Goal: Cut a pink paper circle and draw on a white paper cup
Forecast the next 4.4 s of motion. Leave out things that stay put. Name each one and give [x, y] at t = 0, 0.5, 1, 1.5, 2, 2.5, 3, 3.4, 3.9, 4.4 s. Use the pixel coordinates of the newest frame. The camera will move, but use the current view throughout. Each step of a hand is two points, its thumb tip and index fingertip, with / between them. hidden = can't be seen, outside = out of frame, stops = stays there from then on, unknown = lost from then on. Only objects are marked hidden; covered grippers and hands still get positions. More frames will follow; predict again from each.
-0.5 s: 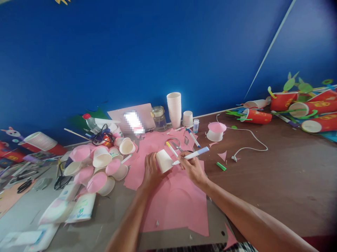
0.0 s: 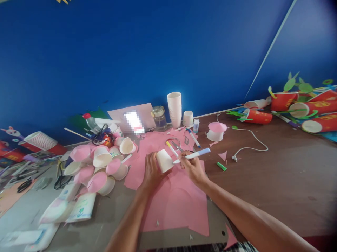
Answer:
white marker with lavender end: [192, 155] [194, 156] [192, 161] [191, 158] [190, 159] [193, 156] [190, 157] [186, 161] [192, 156] [189, 159]
right hand: [178, 155]/[183, 162] [180, 154]/[183, 160] [178, 159]/[177, 165] [179, 155]/[177, 158] [177, 156]/[176, 160] [180, 154]/[182, 160] [178, 157]/[179, 162] [173, 160]/[173, 163] [179, 158]/[180, 163] [176, 159]/[177, 164]

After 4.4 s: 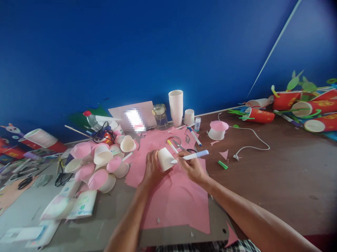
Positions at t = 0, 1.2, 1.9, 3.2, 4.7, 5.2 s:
white marker with lavender end: [190, 157] [188, 163] [186, 166] [188, 164] [194, 154] [189, 157]
right hand: [177, 157]/[179, 162] [174, 161]/[172, 163] [173, 164]/[171, 167] [175, 163]/[174, 167] [179, 156]/[181, 162] [177, 158]/[180, 162]

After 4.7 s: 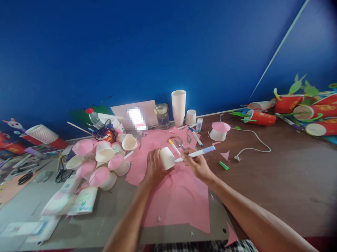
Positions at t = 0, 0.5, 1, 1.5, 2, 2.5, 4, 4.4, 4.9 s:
right hand: [181, 155]/[183, 161] [179, 157]/[182, 162] [183, 152]/[185, 157] [177, 156]/[179, 159] [180, 155]/[180, 159] [178, 158]/[179, 161] [176, 160]/[178, 163] [178, 158]/[179, 162] [180, 155]/[181, 159]

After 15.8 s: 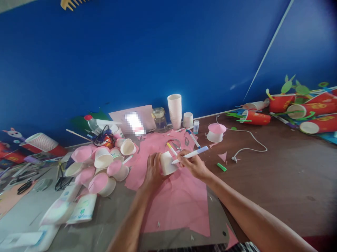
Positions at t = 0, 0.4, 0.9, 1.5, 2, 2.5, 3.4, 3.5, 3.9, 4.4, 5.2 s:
white marker with lavender end: [190, 155] [188, 157] [188, 158] [188, 160] [188, 160] [190, 158] [199, 152] [194, 157] [183, 168] [183, 168] [186, 164]
left hand: [171, 170]/[162, 153] [171, 171]/[162, 153] [172, 171]/[163, 154] [172, 171]/[164, 153] [171, 171]/[164, 154] [171, 171]/[164, 153] [168, 167]/[157, 151] [167, 166]/[156, 150] [168, 167]/[158, 151] [172, 172]/[158, 152] [169, 167]/[154, 151]
right hand: [177, 156]/[180, 162] [175, 160]/[178, 164] [176, 162]/[177, 166] [175, 164]/[177, 168] [174, 166]/[177, 169] [176, 161]/[178, 165] [186, 148]/[180, 147] [182, 151]/[178, 148] [174, 168]/[171, 156] [179, 165]/[172, 157] [180, 160]/[176, 150]

